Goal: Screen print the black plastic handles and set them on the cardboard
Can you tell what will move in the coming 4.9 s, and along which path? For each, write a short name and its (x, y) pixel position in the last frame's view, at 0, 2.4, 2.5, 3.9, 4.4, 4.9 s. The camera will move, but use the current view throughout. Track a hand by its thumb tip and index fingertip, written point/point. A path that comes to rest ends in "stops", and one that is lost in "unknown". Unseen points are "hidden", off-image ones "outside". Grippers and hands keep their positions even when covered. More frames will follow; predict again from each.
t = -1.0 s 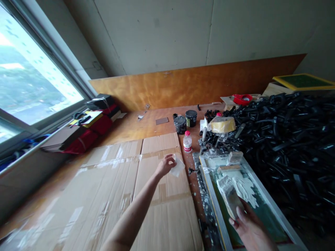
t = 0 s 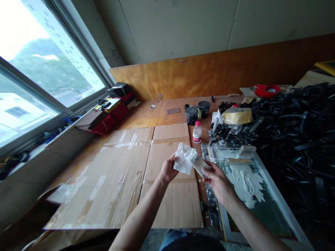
ink-stained squeegee: (198, 162) (176, 111) (176, 111) hidden hidden hidden
crumpled white tissue: (182, 160) (179, 113) stops
hinged screen printing frame: (251, 192) (251, 192) (251, 192) (256, 198) (262, 181) (314, 163)
left hand: (178, 158)/(182, 151) (163, 149)/(163, 148) (162, 150)/(162, 148) (234, 212)/(215, 192) (238, 184)/(236, 181) (241, 160)/(242, 162)
right hand: (203, 168)/(203, 162) (175, 119)/(177, 116) (172, 124)/(172, 122) (314, 211)/(300, 205) (315, 212)/(303, 207) (293, 206)/(285, 205)

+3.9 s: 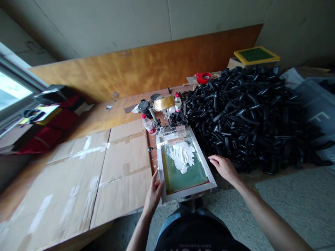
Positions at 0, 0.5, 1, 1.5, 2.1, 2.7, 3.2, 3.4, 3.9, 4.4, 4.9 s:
hinged screen printing frame: (183, 165) (183, 151) (174, 129) (180, 128) stops
black plastic handle: hidden hidden (185, 160) (182, 159) (161, 166) (170, 168) (172, 166) (171, 165) (169, 166) (144, 176) (130, 176)
left hand: (162, 180)/(156, 171) (138, 158)/(148, 156) (131, 139)/(141, 140) (168, 162)/(171, 163) (168, 167)/(170, 162) (173, 171)/(182, 164) (175, 169)/(184, 163) (175, 169)/(184, 162) (176, 171)/(182, 164) (152, 176)/(153, 185) (136, 178)/(140, 182)
right hand: (212, 160)/(208, 159) (214, 160)/(211, 160) (206, 162)/(203, 163) (190, 159)/(191, 160) (169, 169)/(171, 172) (173, 183)/(182, 184) (175, 182)/(183, 183) (175, 181)/(182, 182) (173, 182)/(176, 182) (171, 181)/(174, 184) (161, 182)/(165, 186)

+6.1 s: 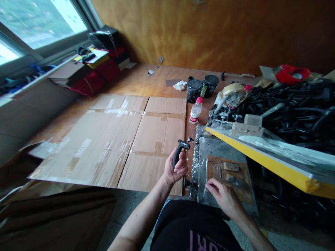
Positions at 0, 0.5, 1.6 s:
black plastic handle: (179, 151) (174, 156) (178, 162)
left hand: (178, 150)/(180, 158) (176, 159)/(173, 162) (218, 160)/(218, 158)
right hand: (207, 184)/(207, 189) (207, 183)/(206, 189) (241, 165)/(236, 163)

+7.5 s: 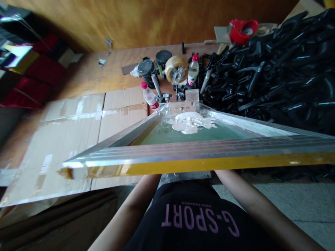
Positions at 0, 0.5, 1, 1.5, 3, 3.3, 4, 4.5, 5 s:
white tissue sheet: hidden hidden hidden hidden hidden (160, 69) (67, 123) (104, 145) (121, 139)

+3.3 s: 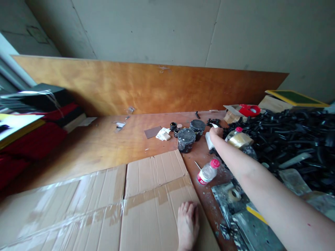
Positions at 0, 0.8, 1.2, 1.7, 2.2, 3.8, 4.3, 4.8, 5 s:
white tissue sheet: (210, 139) hidden outside outside outside outside outside outside outside
clear bottle with red cap: (208, 172) (208, 172) (208, 172) (208, 172) (208, 172) (208, 172) (207, 172) (205, 170) (209, 186)
right hand: (213, 124)/(214, 124) outside outside outside outside outside unknown

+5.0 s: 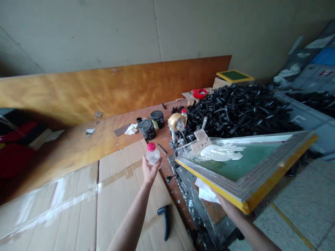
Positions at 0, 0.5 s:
white tissue sheet: (207, 190) (204, 201)
clear bottle with red cap: (152, 154) (181, 199)
left hand: (160, 159)/(153, 155) (171, 208)/(173, 195)
right hand: (211, 183)/(210, 177) (204, 195)/(200, 188)

